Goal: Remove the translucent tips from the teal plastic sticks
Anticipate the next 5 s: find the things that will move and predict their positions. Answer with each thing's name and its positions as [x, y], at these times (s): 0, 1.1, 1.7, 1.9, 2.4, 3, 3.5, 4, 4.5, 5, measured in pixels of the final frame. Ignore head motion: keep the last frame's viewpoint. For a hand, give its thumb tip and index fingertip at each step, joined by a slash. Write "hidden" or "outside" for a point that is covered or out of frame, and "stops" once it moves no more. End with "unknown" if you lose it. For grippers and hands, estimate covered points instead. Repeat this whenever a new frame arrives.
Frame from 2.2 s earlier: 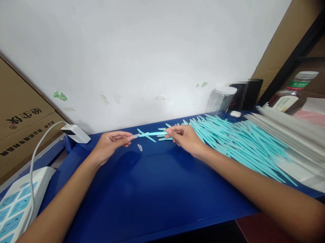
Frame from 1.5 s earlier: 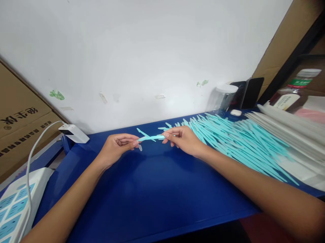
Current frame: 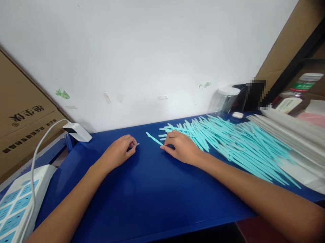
teal plastic stick: [155, 140] [152, 151] [154, 139] [153, 141] [152, 142] [155, 150] [157, 152] hidden hidden hidden
translucent tip: [137, 144] [138, 139] [138, 139] [138, 140] [140, 142] [145, 148] [147, 149] hidden hidden hidden
bunch of teal plastic sticks: [170, 130] [170, 130] [170, 130] [170, 130] [170, 130] [170, 130] [170, 130] [170, 134] [167, 139] [162, 144]
left hand: [137, 147]/[137, 147] [136, 138]/[135, 138] [136, 139]/[135, 139] [137, 140]/[137, 140] [140, 142]/[139, 142] [146, 147]/[144, 149] [150, 150]/[150, 148] [148, 150]/[149, 146] [148, 150]/[149, 149] [153, 158]/[155, 146]
right hand: [162, 147]/[164, 148] [165, 147]/[168, 150] [169, 140]/[168, 142] [168, 141]/[168, 144] [167, 142]/[167, 145] [165, 151]/[169, 154] [163, 156]/[169, 151] [171, 141]/[175, 132] [167, 143]/[171, 142] [166, 149]/[165, 149]

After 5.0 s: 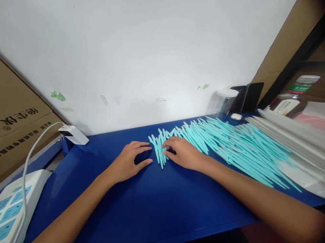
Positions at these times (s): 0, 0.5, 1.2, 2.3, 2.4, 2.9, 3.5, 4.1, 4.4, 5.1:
right hand: [165, 152]/[164, 152] [164, 151]/[171, 155] [161, 159]/[161, 158] [159, 171]/[159, 155] [159, 167]/[160, 156] [163, 155]/[162, 154] [165, 153]/[161, 151] [164, 152]/[161, 152] [161, 159]/[154, 151] [163, 161]/[153, 155]

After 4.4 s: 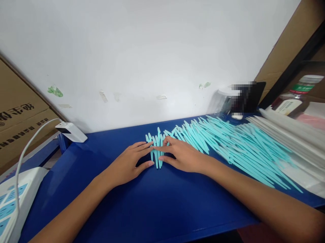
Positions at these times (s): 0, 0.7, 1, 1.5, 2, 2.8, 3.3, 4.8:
bunch of teal plastic sticks: [157, 148] [157, 147] [160, 147] [159, 146] [161, 146] [163, 142] [160, 142] [154, 154]
left hand: [153, 164]/[158, 147] [153, 165]/[155, 149] [152, 162]/[154, 149] [149, 155]/[153, 147] [142, 150]/[145, 146] [153, 164]/[162, 149] [144, 144]/[146, 138] [149, 149]/[148, 153]
right hand: [161, 157]/[154, 150] [163, 159]/[153, 153] [164, 154]/[157, 151] [164, 152]/[159, 151] [176, 130]/[182, 130] [159, 145]/[174, 138] [169, 148]/[171, 146] [160, 160]/[166, 160]

